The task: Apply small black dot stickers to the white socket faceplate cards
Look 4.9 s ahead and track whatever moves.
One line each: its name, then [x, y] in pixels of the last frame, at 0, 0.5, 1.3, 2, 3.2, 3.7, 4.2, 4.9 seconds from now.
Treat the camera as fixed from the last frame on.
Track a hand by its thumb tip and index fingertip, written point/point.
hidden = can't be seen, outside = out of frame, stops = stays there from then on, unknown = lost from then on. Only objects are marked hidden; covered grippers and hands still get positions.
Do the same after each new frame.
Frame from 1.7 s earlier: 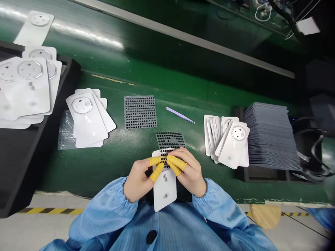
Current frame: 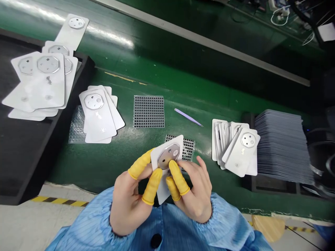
white faceplate card: [166, 169] [167, 174] [160, 178] [151, 173] [137, 155] stops
purple tweezers: [187, 117] [187, 117] [187, 117] [187, 117] [154, 157] [155, 157] [155, 157] [152, 157]
left hand: [158, 180]/[161, 166] [158, 172]/[156, 159] [152, 164]/[150, 144] [160, 166]/[159, 163] [134, 165]/[135, 156] [132, 169]/[136, 167] [132, 168]/[136, 167] [134, 166]/[137, 158]
right hand: [172, 180]/[169, 171] [177, 181]/[169, 171] [185, 168]/[187, 150] [170, 167]/[167, 159] [163, 166]/[151, 160] [159, 166]/[156, 170] [162, 166]/[158, 171] [165, 165]/[155, 168]

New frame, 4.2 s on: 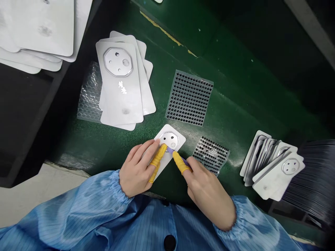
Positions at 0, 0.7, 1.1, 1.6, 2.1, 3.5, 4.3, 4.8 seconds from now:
white faceplate card: [163, 152] [163, 154] [163, 154] [164, 159] [199, 212] outside [303, 197] [304, 196]
purple tweezers: [180, 158] [179, 159] [229, 138] [238, 125] [244, 132] stops
left hand: [153, 166]/[157, 164] [156, 164]/[160, 155] [157, 164]/[157, 160] [157, 161]/[163, 147] [175, 174]/[166, 140] outside/[281, 232] [272, 174]/[282, 151] unknown
right hand: [190, 173]/[183, 176] [198, 177]/[184, 175] [237, 154]/[233, 139] [221, 147]/[218, 140] [198, 152]/[198, 145] outside outside outside

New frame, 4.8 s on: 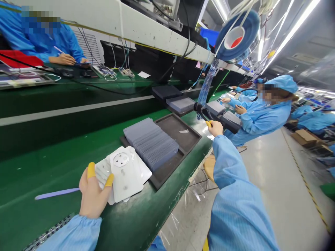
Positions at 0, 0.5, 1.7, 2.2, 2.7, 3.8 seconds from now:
stack of white faceplate cards: [120, 175] [120, 175] [123, 166] [114, 165] [128, 171] [173, 118]
black headset: [215, 118] [202, 127] [205, 129] stops
right hand: [206, 126]/[208, 123] [195, 129]/[196, 125] [130, 178]/[133, 164] [109, 181]/[119, 159] [121, 178]/[129, 157] [170, 122]/[171, 122]

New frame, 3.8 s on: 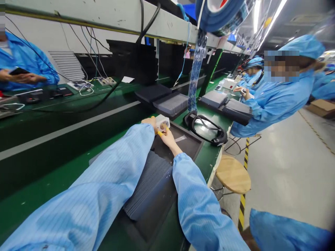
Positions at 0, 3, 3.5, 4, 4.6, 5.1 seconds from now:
stack of white faceplate cards: [162, 123] [153, 128] stops
right hand: [160, 130]/[162, 128] outside outside unknown

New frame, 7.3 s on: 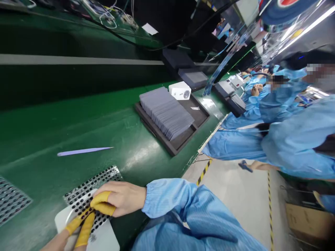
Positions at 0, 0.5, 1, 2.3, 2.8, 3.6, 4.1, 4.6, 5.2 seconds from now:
partly used black dot sticker sheet: [93, 196] [50, 238] [44, 212] outside outside [62, 197] [78, 212] [72, 205] [29, 179]
full black dot sticker sheet: [12, 200] [12, 200] [12, 200] [12, 200] [12, 200] [12, 200] [12, 200] [12, 200] outside
white faceplate card: outside outside outside [71, 250] outside [132, 161] [128, 154] stops
right hand: [93, 211]/[91, 205] [104, 202]/[97, 201] [85, 217]/[68, 225] outside [80, 238]/[68, 220] [126, 151]/[127, 140] [101, 214]/[86, 225] [93, 203]/[73, 208] [35, 189]/[23, 193]

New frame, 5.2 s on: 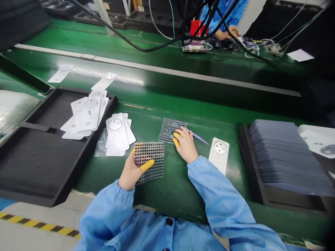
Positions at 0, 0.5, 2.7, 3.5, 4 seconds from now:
full black dot sticker sheet: [149, 162] [171, 166] [166, 167] stops
white faceplate card: [105, 82] [105, 82] [134, 113] [195, 157] [194, 155]
left hand: [155, 158]/[145, 146] [172, 168]/[170, 162] [145, 110]/[142, 104] [186, 184]/[188, 163] [186, 181]/[190, 163]
right hand: [174, 137]/[171, 135] [183, 170]/[181, 163] [189, 170]/[188, 162] [196, 178]/[195, 164] [192, 182]/[190, 168]

